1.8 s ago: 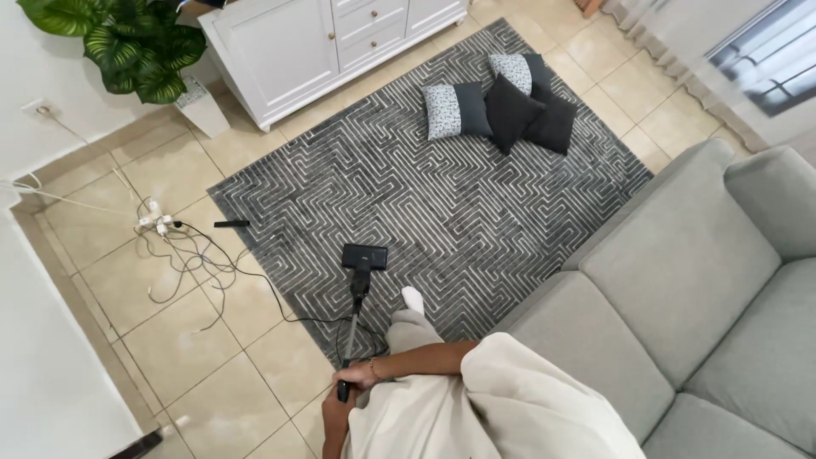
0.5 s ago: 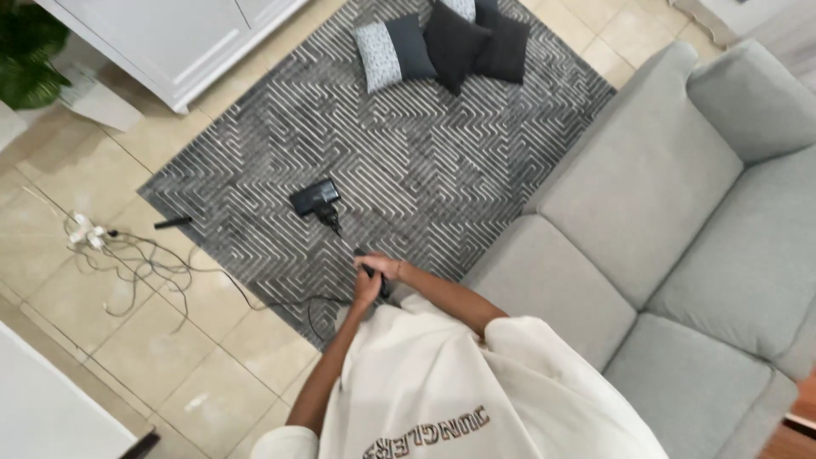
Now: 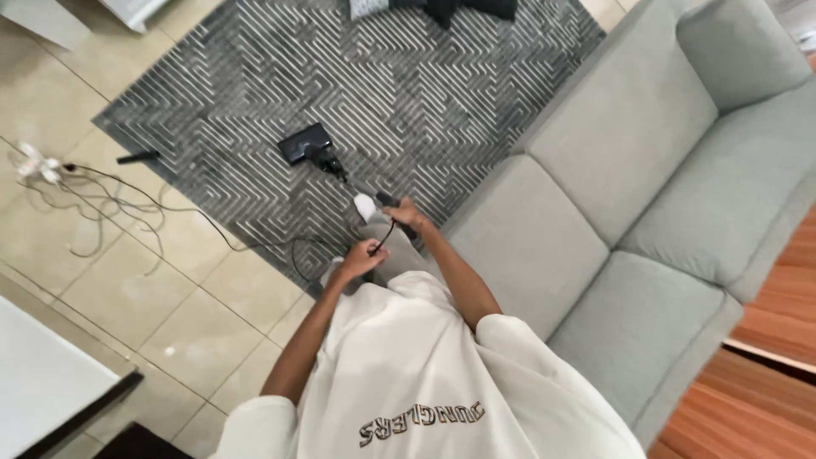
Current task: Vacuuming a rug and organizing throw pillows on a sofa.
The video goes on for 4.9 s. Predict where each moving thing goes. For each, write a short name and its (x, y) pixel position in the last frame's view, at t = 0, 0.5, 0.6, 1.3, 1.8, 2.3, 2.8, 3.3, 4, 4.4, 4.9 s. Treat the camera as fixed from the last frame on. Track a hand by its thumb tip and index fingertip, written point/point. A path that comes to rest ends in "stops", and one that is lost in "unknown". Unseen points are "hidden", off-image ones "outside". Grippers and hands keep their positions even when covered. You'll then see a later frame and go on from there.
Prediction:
black stick vacuum cleaner: (331, 166) (415, 204) (429, 213) (434, 220) (429, 218) (427, 249) stops
black power cord: (291, 242) (352, 260) (358, 257) (324, 240) (344, 264) stops
left hand: (388, 249)/(386, 250) (378, 274)/(370, 274) (381, 272)/(375, 268) (383, 247)/(381, 243) (343, 205)/(343, 202) (353, 155)/(350, 156) (289, 62)/(289, 64) (335, 3)/(332, 7) outside outside outside
right hand: (382, 209)/(388, 215) (497, 248)/(500, 235) (516, 260)/(519, 249) (535, 274)/(542, 263) (520, 269)/(529, 263) (437, 177)/(442, 174) (427, 170)/(422, 175) (444, 120)/(440, 123) outside/(488, 2) (489, 21)/(489, 26) (481, 42)/(476, 50)

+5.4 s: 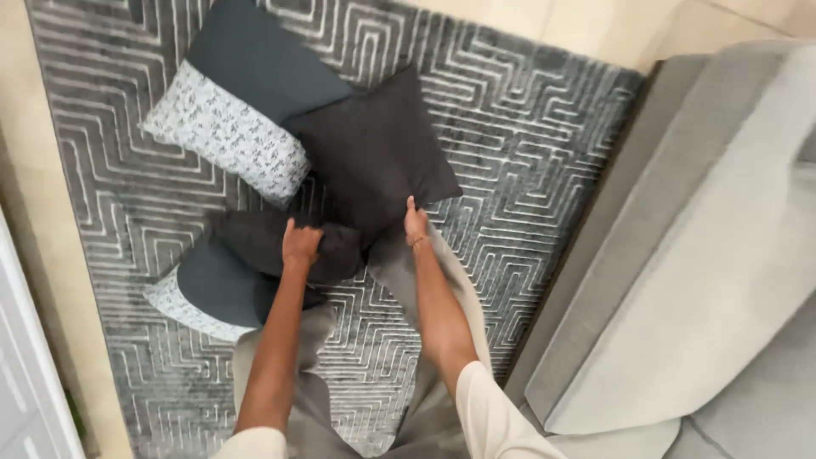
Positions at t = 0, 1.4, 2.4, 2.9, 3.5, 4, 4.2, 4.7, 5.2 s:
black throw pillow: (291, 246) outside outside outside outside stops
black throw pillow: (376, 156) outside outside outside outside outside stops
left hand: (315, 254)/(318, 238) outside outside outside outside outside outside outside/(728, 455) outside
right hand: (410, 195)/(410, 210) outside outside outside outside outside outside outside (445, 217)/(438, 208)

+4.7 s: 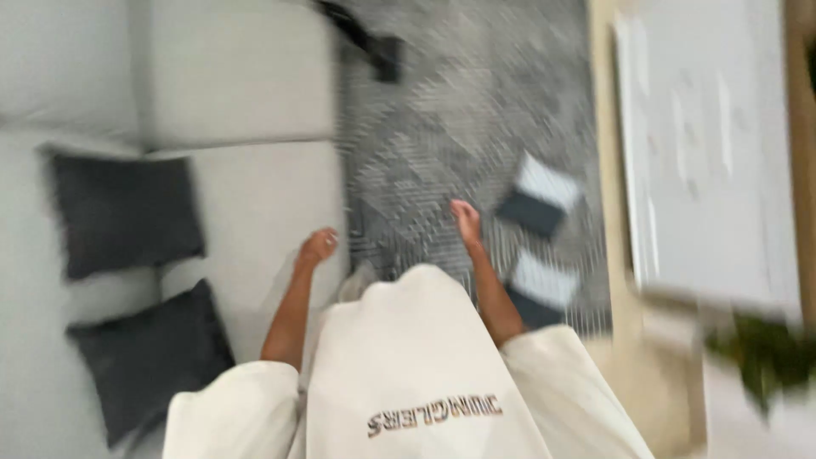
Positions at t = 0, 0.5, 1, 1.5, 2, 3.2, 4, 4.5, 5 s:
gray and white patterned pillow: (538, 198) (538, 198) (538, 198) (538, 198) (531, 192) (489, 147) (295, 71) outside outside
gray and white patterned pillow: (542, 289) (542, 289) (542, 289) (542, 289) (533, 287) (625, 147) outside outside outside
left hand: (335, 238)/(339, 232) (441, 248)/(444, 238) (525, 234)/(524, 226) (521, 202)/(519, 190) (516, 206)/(505, 197) (466, 173)/(463, 152) (301, 112)/(277, 90) (198, 35)/(169, 11) (120, 2)/outside
right hand: (456, 202)/(451, 200) (563, 334)/(560, 332) (562, 343)/(575, 352) (548, 327)/(548, 343) (535, 313)/(530, 320) (641, 158)/(648, 152) outside outside outside

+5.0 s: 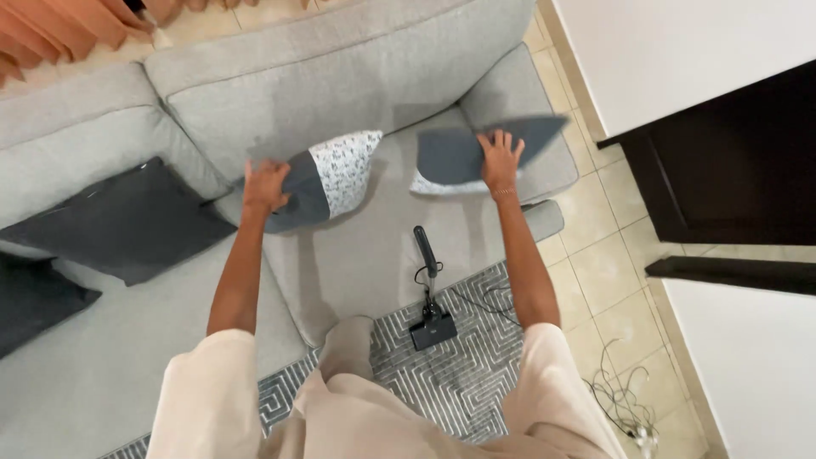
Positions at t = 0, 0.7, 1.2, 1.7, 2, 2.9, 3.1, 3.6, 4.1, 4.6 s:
black stick vacuum cleaner: (430, 300) (415, 315) (444, 360) (444, 396) (441, 396) (460, 440) (447, 458) outside outside outside
black power cord: (491, 300) (491, 300) (491, 300) (491, 300) (535, 405) (530, 446) outside (496, 391) (445, 456) outside
gray and white patterned pillow: (312, 182) (269, 163) stops
gray and white patterned pillow: (478, 156) (417, 127) (417, 127) (417, 127) (417, 127) hidden hidden hidden hidden hidden
left hand: (287, 197)/(286, 170) (346, 265)/(349, 244) (457, 331)/(446, 337) outside outside outside (480, 455)/(492, 438) (502, 390)/(508, 373) (477, 451)/(490, 423) outside
right hand: (483, 164)/(478, 139) (371, 236)/(375, 246) (461, 357)/(461, 358) outside outside outside outside outside outside outside

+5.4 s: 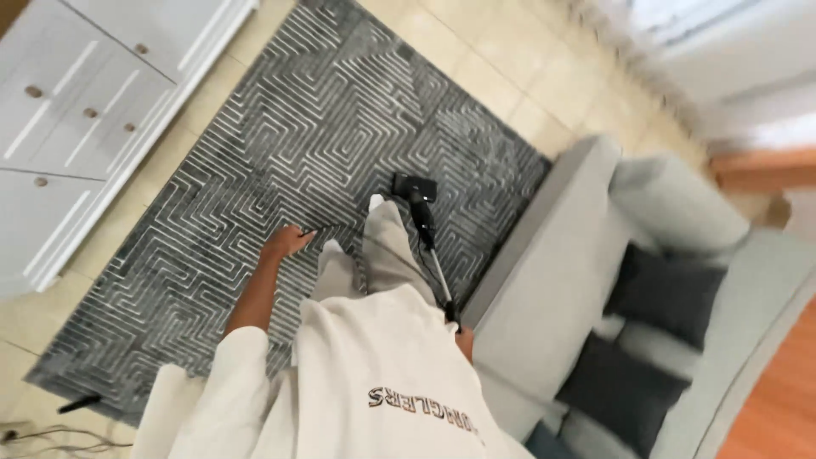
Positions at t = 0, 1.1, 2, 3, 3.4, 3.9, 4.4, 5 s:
black stick vacuum cleaner: (423, 224) outside outside outside outside outside outside outside
black power cord: (325, 228) (342, 85) outside outside outside outside outside outside
left hand: (319, 233)/(300, 246) (310, 97)/(297, 122) outside outside outside outside outside outside
right hand: (456, 293)/(460, 303) (456, 69)/(462, 83) outside outside outside outside outside outside

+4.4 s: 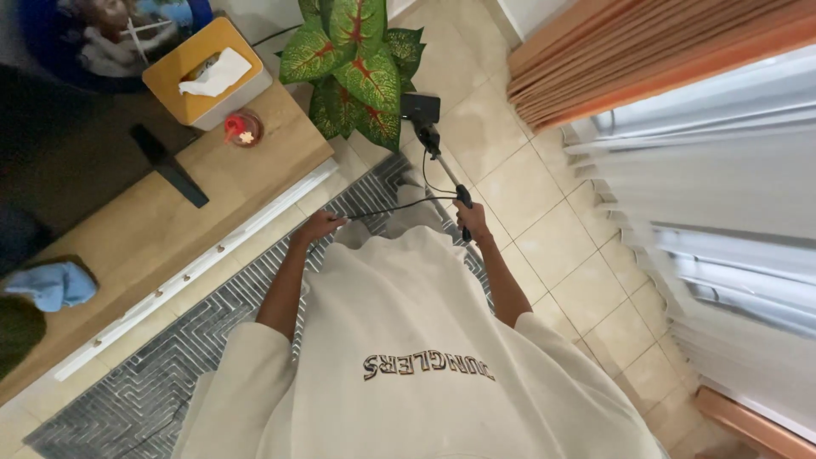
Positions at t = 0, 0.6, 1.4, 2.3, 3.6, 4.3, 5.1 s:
black stick vacuum cleaner: (430, 140) (450, 48) outside (417, 76) (467, 1) (437, 44) (445, 28)
black power cord: (370, 214) (390, 154) (410, 138) (361, 191) (392, 156) (374, 195) (386, 168)
left hand: (346, 219)/(338, 224) (378, 170)/(374, 180) (398, 170)/(396, 177) (352, 219)/(347, 233) (383, 193)/(378, 195) (368, 227)/(362, 238) (366, 188)/(360, 198)
right hand: (452, 199)/(458, 212) (446, 84)/(447, 94) (465, 26)/(466, 35) (412, 90)/(418, 98) (453, 18)/(454, 28) (421, 80)/(425, 89) (490, 63)/(505, 81)

